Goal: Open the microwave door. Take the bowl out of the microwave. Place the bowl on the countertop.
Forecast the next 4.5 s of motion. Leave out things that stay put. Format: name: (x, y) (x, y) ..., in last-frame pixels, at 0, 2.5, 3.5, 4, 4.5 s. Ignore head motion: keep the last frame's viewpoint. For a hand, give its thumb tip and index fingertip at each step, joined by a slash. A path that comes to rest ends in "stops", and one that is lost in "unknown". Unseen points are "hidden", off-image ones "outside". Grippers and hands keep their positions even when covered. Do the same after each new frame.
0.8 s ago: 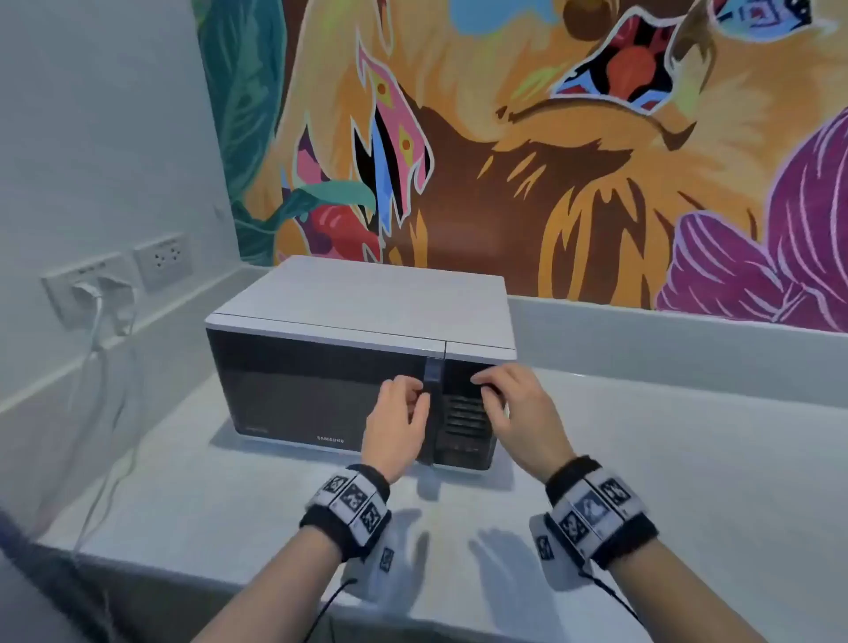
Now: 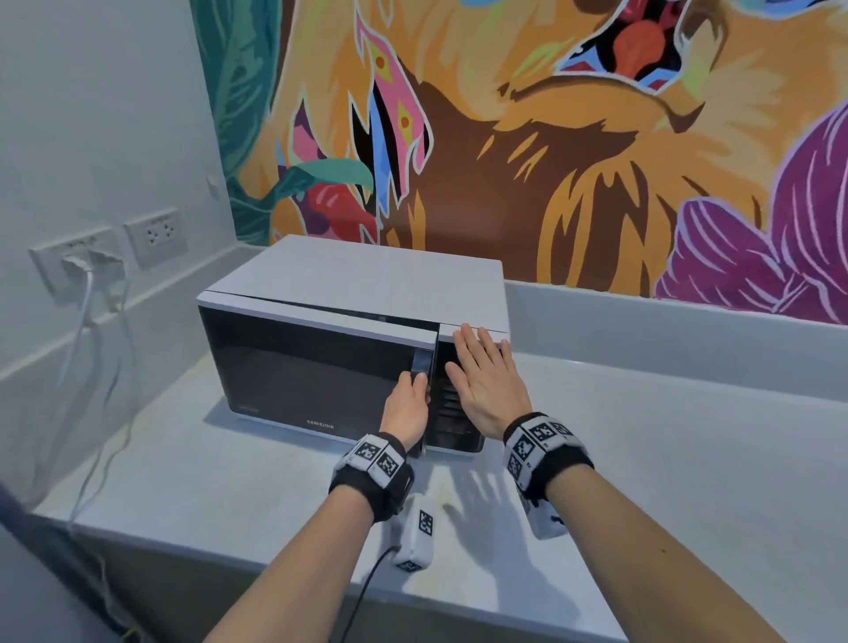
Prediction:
black microwave door: (319, 373) (180, 433) (180, 433) (180, 433) (172, 430)
translucent bowl of food: hidden (345, 360) (621, 520) stops
left hand: (421, 372)/(426, 391) (330, 349)/(332, 359) (617, 535)/(601, 522) (602, 515)/(562, 478) (124, 474)/(64, 476)
right hand: (452, 364)/(458, 331) (363, 360)/(356, 354) (656, 543)/(641, 531) (663, 531)/(650, 528) (629, 500)/(654, 483)

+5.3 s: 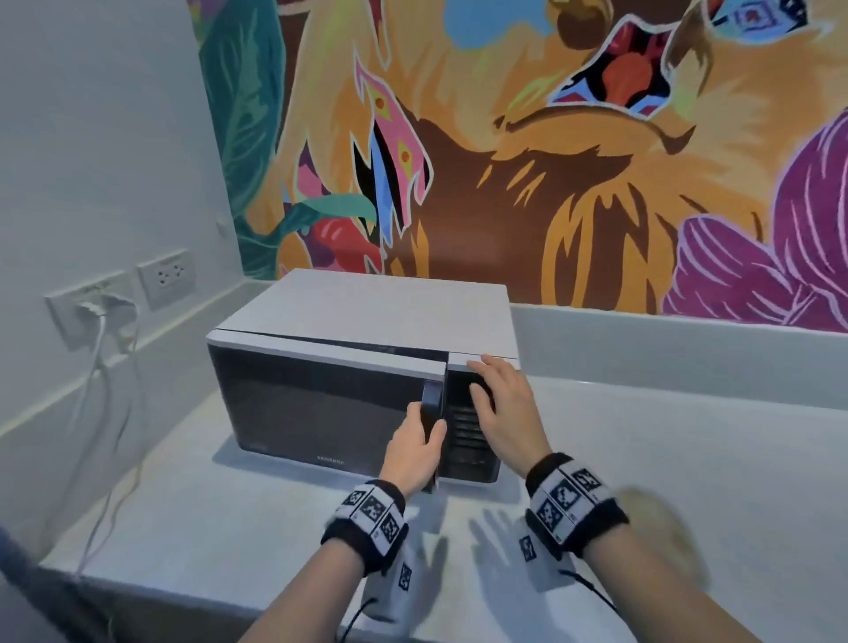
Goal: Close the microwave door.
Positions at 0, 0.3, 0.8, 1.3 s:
right hand: (476, 385)/(470, 365) (442, 378)/(438, 365) (445, 372)/(441, 358) (444, 370)/(443, 353)

